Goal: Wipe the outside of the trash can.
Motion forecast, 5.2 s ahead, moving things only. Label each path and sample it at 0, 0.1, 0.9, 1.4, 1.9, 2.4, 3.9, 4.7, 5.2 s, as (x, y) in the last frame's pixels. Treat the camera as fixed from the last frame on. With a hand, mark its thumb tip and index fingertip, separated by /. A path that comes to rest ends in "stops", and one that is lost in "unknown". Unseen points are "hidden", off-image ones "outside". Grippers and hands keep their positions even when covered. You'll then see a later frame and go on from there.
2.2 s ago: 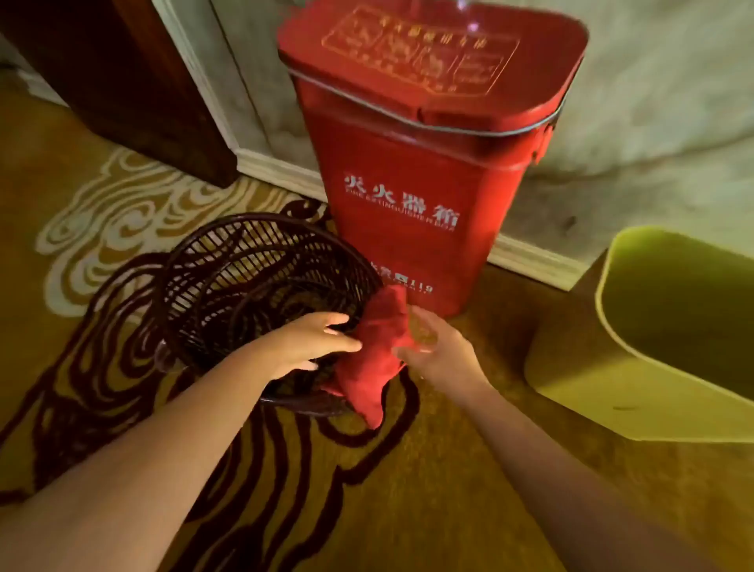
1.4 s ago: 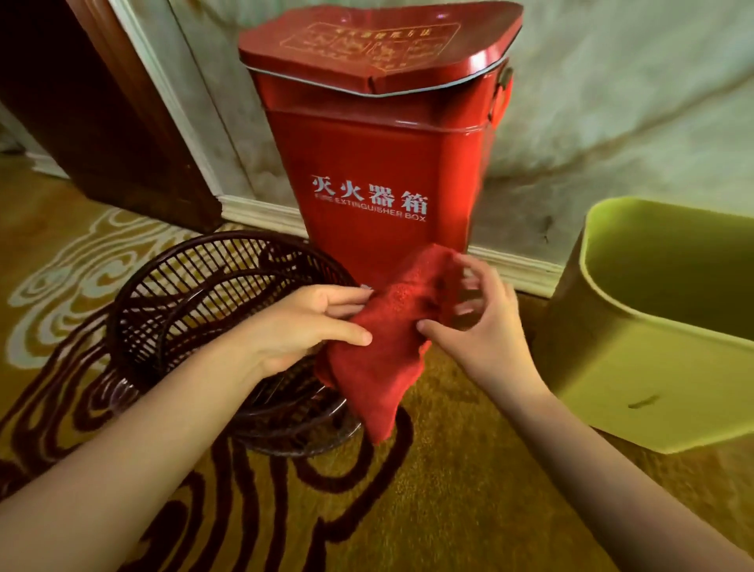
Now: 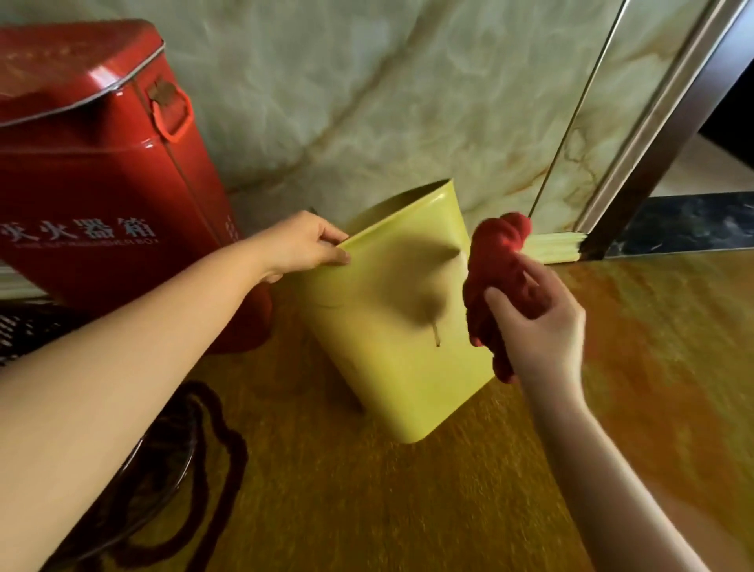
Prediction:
red rag: (495, 289) (418, 280) (404, 287) (437, 296) (411, 244) (484, 266) (429, 287) (401, 326) (414, 309)
yellow-green plastic trash can: (395, 307) (393, 308) (372, 294) (366, 294) (402, 286) (419, 264) (347, 335) (332, 320) (336, 315)
left hand: (353, 263)/(360, 250) (350, 261)/(356, 256) (335, 242)/(346, 239) (297, 260)/(312, 247) (386, 216)/(375, 232) (368, 258)/(372, 258) (407, 222)/(390, 231) (310, 255)/(332, 220) (309, 250)/(330, 219)
right hand: (489, 288)/(511, 247) (418, 274)/(427, 244) (377, 270)/(385, 231) (426, 277)/(432, 247) (399, 228)/(410, 186) (501, 240)/(496, 223) (440, 250)/(439, 230) (377, 319)/(398, 282) (399, 286)/(416, 260)

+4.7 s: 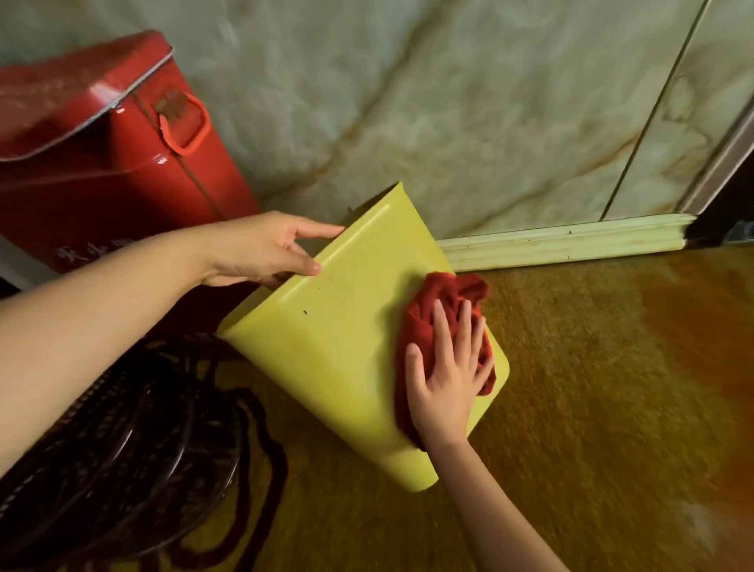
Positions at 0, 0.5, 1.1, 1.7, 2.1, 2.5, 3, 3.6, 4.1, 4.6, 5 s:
red rag: (438, 348) (457, 325) (365, 353) (470, 334) (528, 383) (475, 314) (453, 256) (484, 264) (522, 414) (535, 306) (549, 299)
yellow-green plastic trash can: (363, 336) (367, 331) (404, 324) (364, 339) (379, 322) (410, 296) (431, 284) (431, 259) (478, 269) (481, 265) (464, 251)
left hand: (327, 271)/(354, 228) (327, 265)/(352, 226) (373, 270)/(395, 251) (313, 341)/(335, 316) (333, 248)/(330, 251) (464, 208)/(447, 212) (381, 255)/(414, 232) (417, 230)/(461, 192) (532, 208)/(524, 177) (517, 236)/(511, 228) (455, 266)/(476, 252)
right hand: (408, 339)/(434, 295) (438, 298)/(459, 265) (315, 387)/(313, 338) (473, 295)/(478, 277) (554, 362)/(528, 354) (486, 298)/(500, 252) (400, 249)/(429, 195) (466, 247)/(492, 204) (566, 398)/(567, 396) (557, 295)/(584, 271) (595, 277)/(608, 253)

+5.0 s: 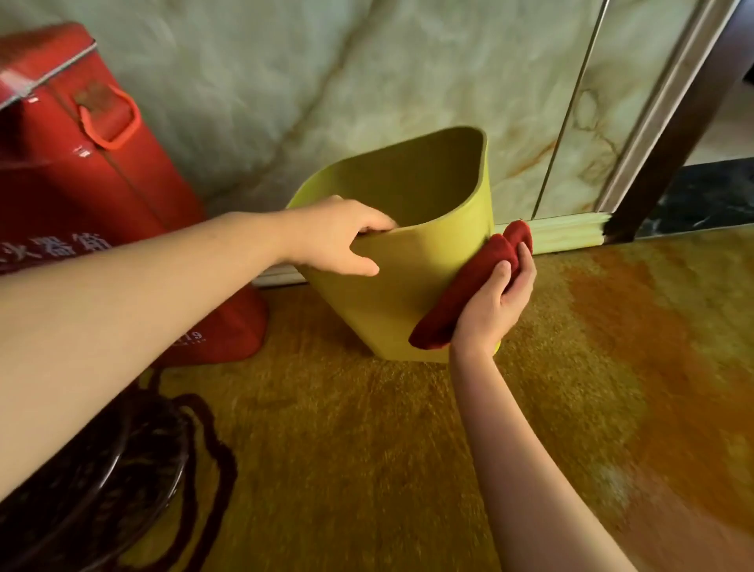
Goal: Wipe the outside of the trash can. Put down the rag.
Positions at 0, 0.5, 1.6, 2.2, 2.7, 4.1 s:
red rag: (474, 287) (447, 266) (356, 439) (197, 407) (16, 417) (68, 424)
yellow-green plastic trash can: (401, 245) (362, 274) (368, 269) stops
left hand: (382, 256)/(404, 243) (362, 235)/(378, 239) (312, 332)/(311, 288) (169, 406)/(175, 376) outside (13, 434)/(27, 423)
right hand: (509, 264)/(522, 243) (455, 245)/(472, 221) (365, 403)/(386, 380) (233, 383)/(214, 338) (21, 363)/(32, 337) (95, 421)/(118, 346)

